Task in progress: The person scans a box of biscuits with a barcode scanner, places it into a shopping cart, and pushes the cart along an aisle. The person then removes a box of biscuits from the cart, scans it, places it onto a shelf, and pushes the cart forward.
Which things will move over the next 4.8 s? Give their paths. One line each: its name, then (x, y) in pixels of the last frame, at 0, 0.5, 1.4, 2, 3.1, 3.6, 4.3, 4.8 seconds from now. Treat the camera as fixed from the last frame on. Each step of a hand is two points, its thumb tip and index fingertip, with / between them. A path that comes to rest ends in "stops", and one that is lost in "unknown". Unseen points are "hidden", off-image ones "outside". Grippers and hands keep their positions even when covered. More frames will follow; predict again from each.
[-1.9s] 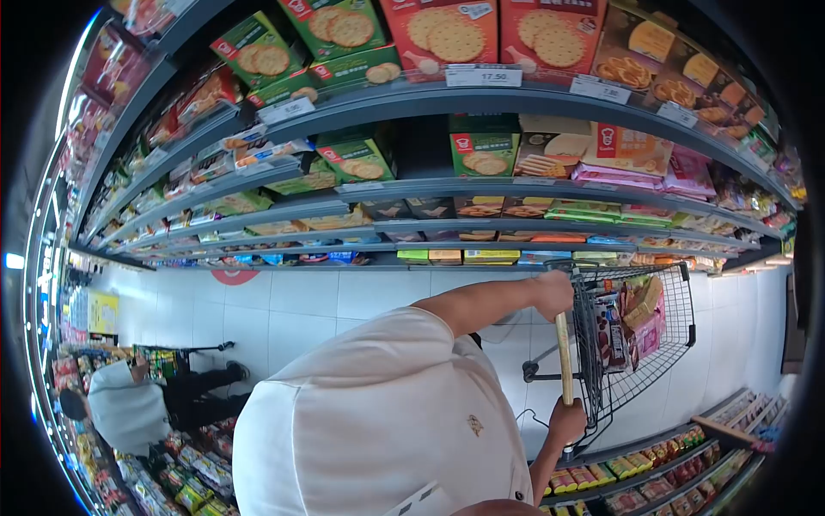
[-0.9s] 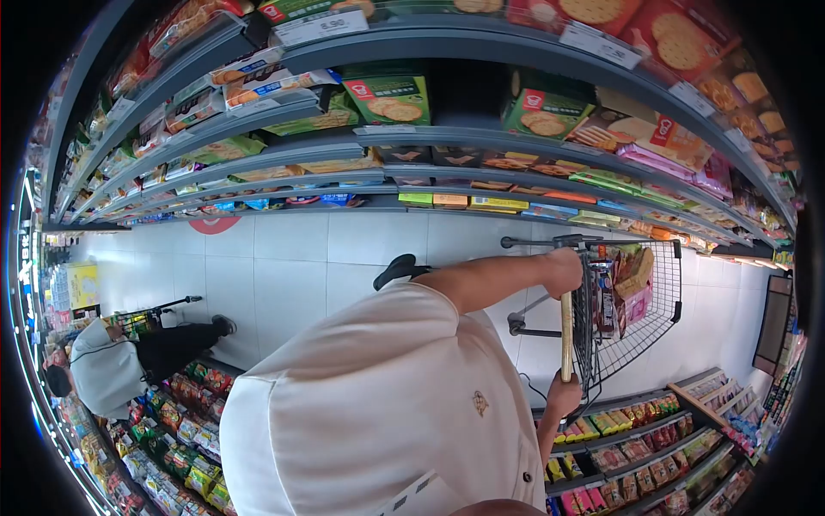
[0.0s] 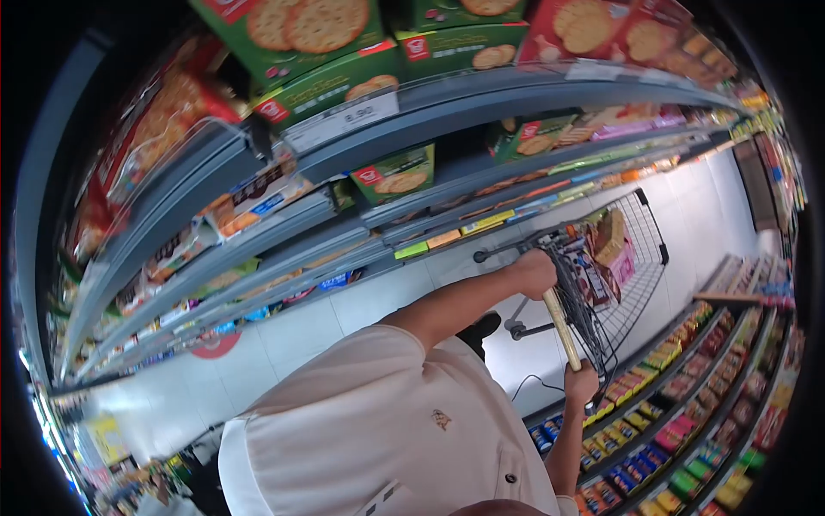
wire shopping cart: (596, 273) (592, 286) (591, 315) (566, 331) (509, 322) (485, 324) (509, 318) (541, 324)
left hand: (538, 293)/(535, 286) (522, 299)/(520, 290) (499, 308)/(495, 296) (469, 321)/(464, 308) (433, 332)/(433, 324) (418, 336)/(420, 329) (412, 336)/(412, 330) (437, 333)/(437, 322)
right hand: (572, 363)/(579, 369) (556, 370)/(562, 376) (529, 384)/(535, 385) (507, 392)/(516, 395) (479, 404)/(488, 411) (459, 409)/(468, 416) (455, 412)/(464, 420) (475, 407)/(484, 412)

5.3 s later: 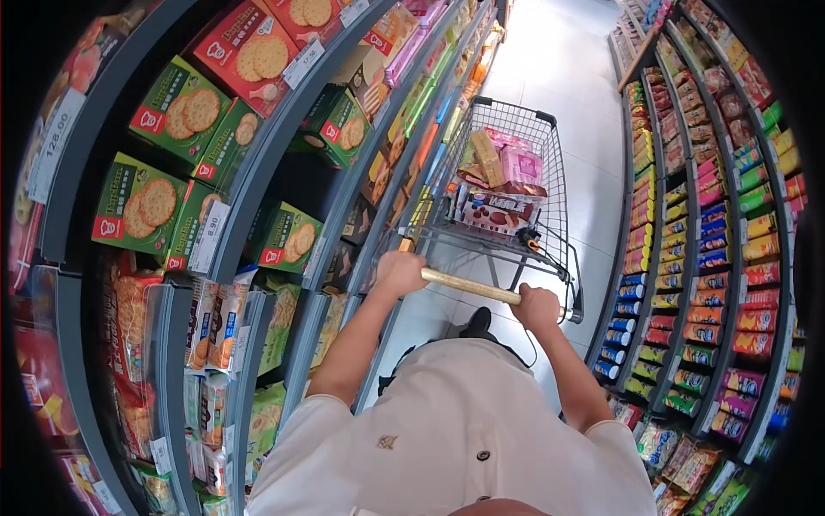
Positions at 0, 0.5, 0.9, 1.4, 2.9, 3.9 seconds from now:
wire shopping cart: (500, 196) (509, 180) (520, 173) (527, 168) (521, 117) (530, 90)
left hand: (425, 278)/(417, 273) (442, 263)/(429, 256) (450, 251)/(440, 245) (459, 242)/(448, 237) (480, 169)/(471, 167) (489, 137)/(481, 135)
right hand: (513, 300)/(524, 299) (517, 278)/(531, 274) (534, 268)/(542, 264) (542, 260)/(551, 257) (558, 198)/(567, 199) (560, 170)/(568, 170)

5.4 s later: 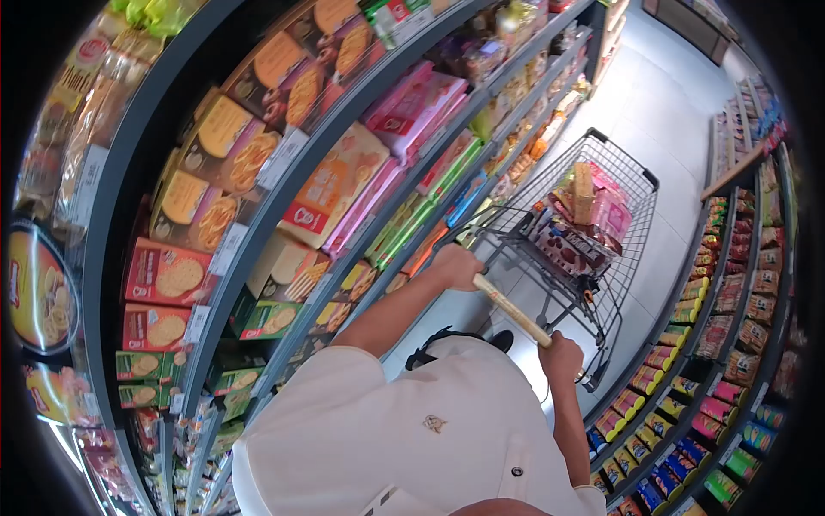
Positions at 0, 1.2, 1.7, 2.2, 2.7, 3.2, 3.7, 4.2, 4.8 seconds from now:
wire shopping cart: (575, 237) (594, 205) (590, 177) (605, 163) (612, 152) (605, 130) (610, 125) (625, 117) (639, 120)
left hand: (478, 288)/(469, 277) (510, 263)/(499, 253) (518, 234)/(511, 226) (534, 210)/(526, 201) (536, 192)/(530, 179) (537, 170)/(532, 165) (546, 165)/(543, 162) (561, 147)/(557, 144) (569, 145)/(562, 140)
right hand: (542, 342)/(553, 344) (574, 314)/(586, 316) (586, 284)/(597, 288) (624, 245)/(627, 264) (627, 226)/(629, 251) (610, 233)/(628, 237) (628, 224)/(635, 228) (638, 202)/(646, 209) (642, 200)/(646, 202)

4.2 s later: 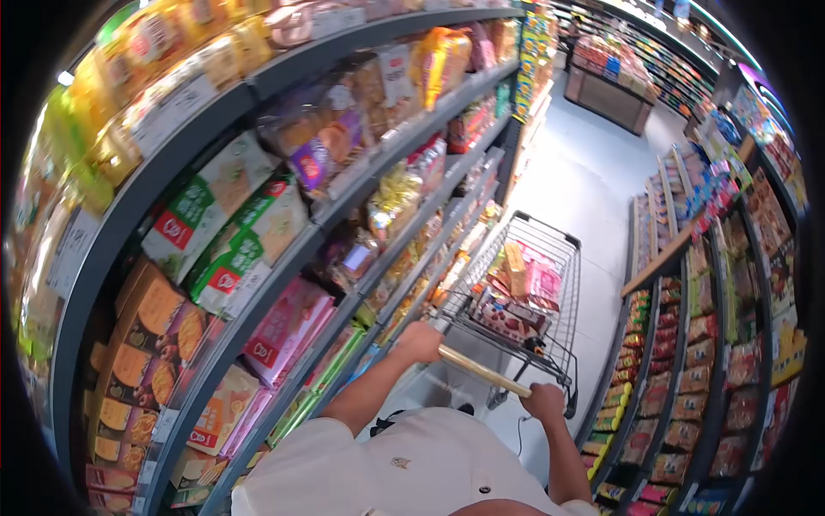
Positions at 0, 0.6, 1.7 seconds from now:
wire shopping cart: (516, 302) (535, 296) (526, 259)
left hand: (436, 354)/(433, 348) (446, 347)/(439, 341) (455, 304)/(452, 299)
right hand: (522, 394)/(532, 396) (528, 389)/(534, 388) (538, 347)/(544, 347)

